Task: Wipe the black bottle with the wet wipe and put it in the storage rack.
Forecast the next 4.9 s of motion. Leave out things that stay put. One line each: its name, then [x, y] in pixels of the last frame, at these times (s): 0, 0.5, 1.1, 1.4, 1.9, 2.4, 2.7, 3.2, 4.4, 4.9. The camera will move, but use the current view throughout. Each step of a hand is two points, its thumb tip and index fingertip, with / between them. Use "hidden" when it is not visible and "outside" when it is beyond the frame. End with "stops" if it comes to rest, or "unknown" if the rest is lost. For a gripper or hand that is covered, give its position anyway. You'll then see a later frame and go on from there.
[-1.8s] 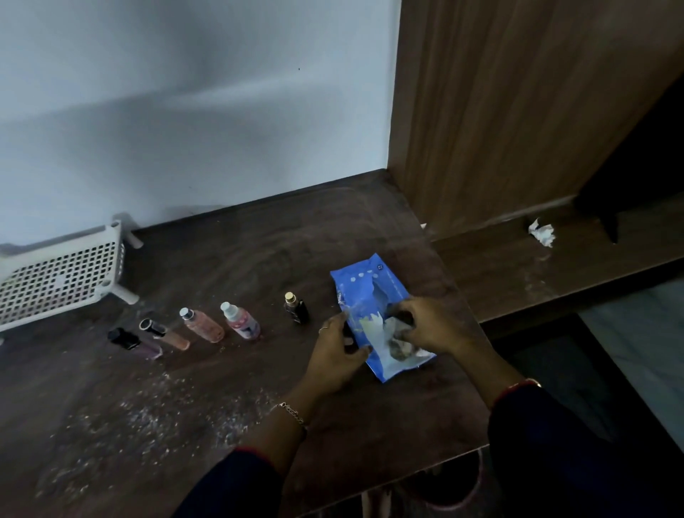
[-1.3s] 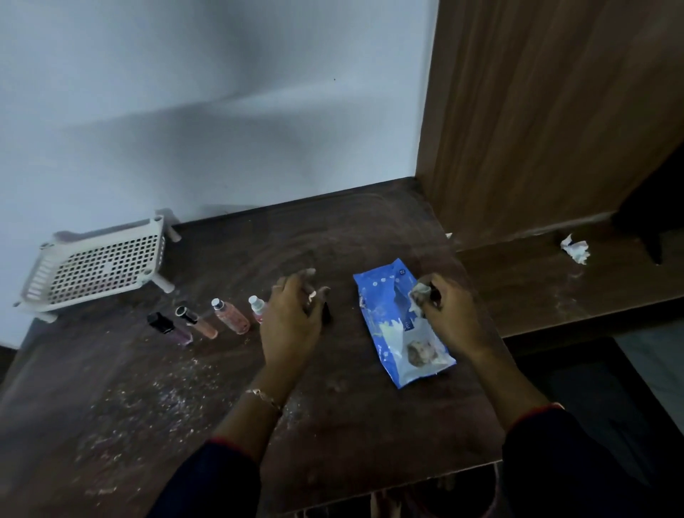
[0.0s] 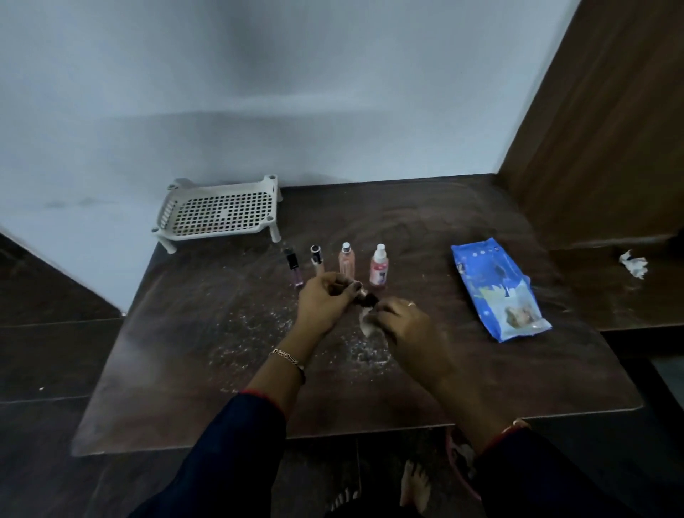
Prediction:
white wet wipe: [368, 323] [358, 309] [381, 316] [388, 342] [386, 326] [383, 339] [391, 343] [386, 337] [378, 340] [373, 335]
black bottle with gold top: [366, 298] [369, 321] [379, 326] [384, 321] [385, 329] [380, 331] [379, 334] [380, 337] [374, 341] [369, 342]
left hand: [362, 287]/[358, 289] [354, 298]/[351, 295] [367, 303]/[368, 300] [381, 308]/[378, 303] [372, 315]/[372, 305] [372, 321]/[370, 308] [375, 324]/[371, 318] [373, 325]/[370, 318] [367, 333]/[368, 317] [366, 332]/[367, 318]
right hand: [377, 325]/[371, 323] [361, 319]/[364, 311] [393, 325]/[386, 315] [397, 345]/[393, 343] [392, 329]/[393, 327] [384, 340]/[389, 342] [389, 347]/[396, 346] [384, 342]/[390, 335] [374, 346]/[380, 341] [368, 342]/[374, 333]

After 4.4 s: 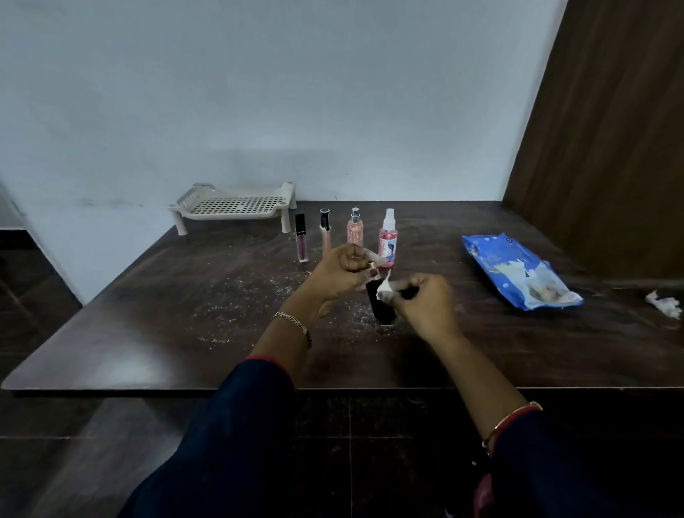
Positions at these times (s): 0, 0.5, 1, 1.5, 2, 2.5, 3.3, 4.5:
white wet wipe: [385, 287] [379, 281] [380, 272] [408, 260] [391, 287] [392, 273] [402, 237] [320, 271]
black bottle with gold top: [381, 300] [375, 301] [378, 294] [374, 264] [361, 258] [365, 258] [350, 252] [306, 237]
left hand: [373, 278]/[374, 261] [371, 275]/[373, 262] [374, 263]/[376, 251] [359, 241]/[364, 227] [343, 235]/[344, 222] [360, 248]/[347, 216] [342, 257]/[345, 240] [300, 239]/[314, 235]
right hand: [381, 294]/[387, 289] [374, 288]/[380, 281] [381, 276]/[380, 271] [412, 259]/[410, 251] [391, 288]/[386, 280] [382, 273]/[387, 268] [392, 240]/[411, 232] [332, 279]/[312, 264]

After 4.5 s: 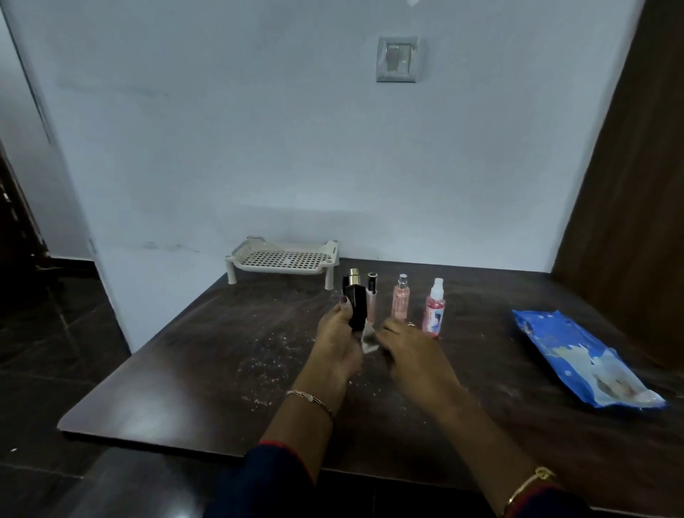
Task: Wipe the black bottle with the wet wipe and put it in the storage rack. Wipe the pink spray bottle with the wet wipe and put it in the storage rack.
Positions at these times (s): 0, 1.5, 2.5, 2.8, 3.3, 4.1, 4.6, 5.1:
white wet wipe: [370, 341] [349, 221] [430, 231] [466, 256] [473, 275] [435, 316] [442, 338] [430, 342]
black bottle with gold top: [356, 302] [312, 254] stops
pink spray bottle with white cap: [434, 309] [434, 309] [434, 309] [434, 309] [439, 307] [431, 339] [430, 335] [427, 334]
left hand: [350, 304]/[365, 301] [310, 257]/[309, 248] [390, 241]/[390, 231] [436, 266]/[442, 260] [442, 276]/[449, 273] [432, 305]/[431, 295] [431, 305]/[430, 296] [425, 303]/[424, 296]
right hand: [381, 350]/[363, 332] [351, 222]/[348, 218] [431, 230]/[429, 225] [467, 252]/[468, 252] [473, 278]/[477, 272] [446, 331]/[431, 316] [451, 348]/[434, 341] [440, 347]/[427, 337]

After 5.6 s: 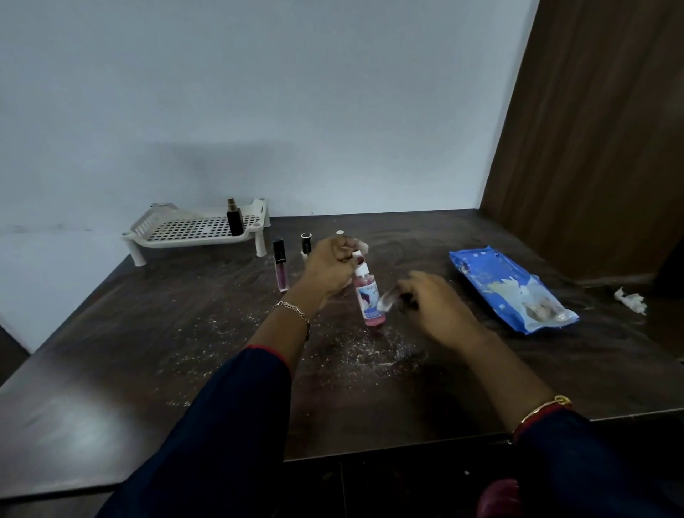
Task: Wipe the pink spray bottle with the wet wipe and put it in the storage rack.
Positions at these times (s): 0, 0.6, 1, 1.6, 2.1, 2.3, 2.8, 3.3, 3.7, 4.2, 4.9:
white wet wipe: [386, 301] [368, 302] [378, 307] [359, 311] [368, 295] [350, 283] [358, 305] [344, 285] [352, 338] [328, 292] [325, 285]
pink spray bottle with white cap: [368, 293] [364, 295] [363, 296] [360, 295] [354, 300] [353, 301] [347, 301] [343, 306] [337, 303] [332, 308] [322, 311]
left hand: [361, 259]/[367, 253] [362, 265]/[359, 253] [361, 266]/[364, 255] [362, 266]/[360, 253] [350, 280]/[350, 257] [346, 271]/[340, 256] [331, 267]/[347, 265] [349, 271]/[345, 259] [337, 271]/[334, 261] [332, 273]/[327, 259] [320, 278]/[324, 262]
right hand: [401, 304]/[391, 301] [377, 309]/[364, 304] [396, 314]/[383, 309] [369, 318]/[359, 314] [377, 297]/[371, 295] [360, 290]/[350, 284] [372, 310]/[360, 307] [353, 295]/[341, 290] [363, 339]/[350, 336] [335, 300]/[323, 296] [335, 292]/[324, 282]

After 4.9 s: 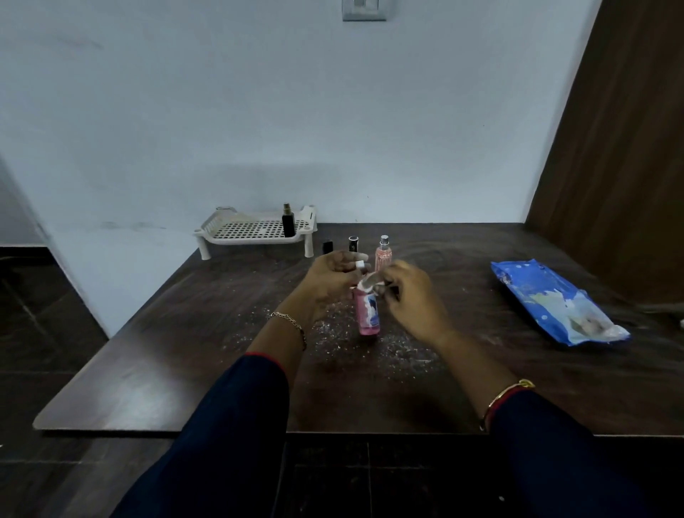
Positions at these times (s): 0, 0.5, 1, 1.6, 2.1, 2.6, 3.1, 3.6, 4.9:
white wet wipe: [370, 282] [372, 338] [359, 286] [369, 325] [367, 304] [397, 303] [383, 315] [396, 266] [357, 271]
pink spray bottle with white cap: [367, 305] [362, 304] [357, 306] [348, 302] [352, 296] [363, 283] [368, 277] [369, 280] [351, 280]
left hand: [366, 276]/[370, 262] [364, 279]/[366, 264] [357, 277]/[353, 263] [343, 271]/[341, 264] [339, 269]/[343, 262] [346, 260]/[342, 248] [382, 280]/[373, 257] [384, 292]/[378, 271] [352, 287]/[357, 269]
right hand: [379, 289]/[370, 280] [379, 340]/[366, 339] [368, 291]/[358, 288] [376, 324]/[365, 325] [381, 308]/[366, 302] [394, 303]/[391, 297] [382, 301]/[375, 302] [392, 265]/[398, 263] [367, 278]/[355, 261]

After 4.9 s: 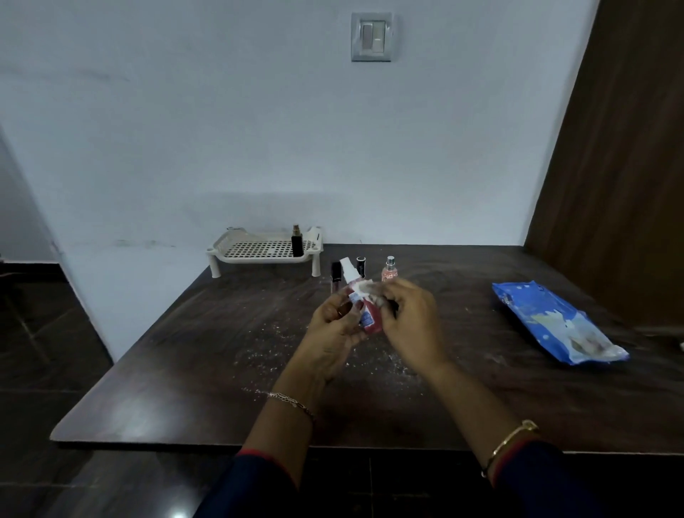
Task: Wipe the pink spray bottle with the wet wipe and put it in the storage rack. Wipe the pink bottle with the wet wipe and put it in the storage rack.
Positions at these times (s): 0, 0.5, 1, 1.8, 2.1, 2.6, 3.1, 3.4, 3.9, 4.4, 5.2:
white wet wipe: [368, 289] [354, 301] [296, 289] [289, 279] [285, 281] [289, 288] [352, 301] [392, 299] [432, 300] [505, 338] [493, 330]
pink spray bottle with white cap: [361, 298] [328, 287] [275, 256] [278, 234] stops
pale pink bottle with silver top: [389, 271] [389, 271] [389, 271] [389, 271] [389, 271] [389, 271] [389, 271] [389, 271] [403, 281] [472, 339] [487, 348]
left hand: [362, 305]/[367, 287] [329, 294]/[320, 272] [281, 263]/[266, 243] [287, 238]/[275, 229] [285, 246]/[274, 235] [278, 240]/[258, 228] [360, 222]/[353, 225] [394, 255]/[395, 245] [401, 256]/[401, 251] [446, 312]/[456, 307] [486, 311]/[487, 301]
right hand: [377, 296]/[366, 280] [354, 309]/[349, 303] [294, 292]/[298, 291] [290, 284]/[289, 277] [283, 287]/[284, 279] [288, 293]/[289, 288] [347, 306]/[350, 300] [390, 304]/[395, 300] [431, 305]/[434, 302] [506, 345]/[504, 328] [506, 338]/[496, 339]

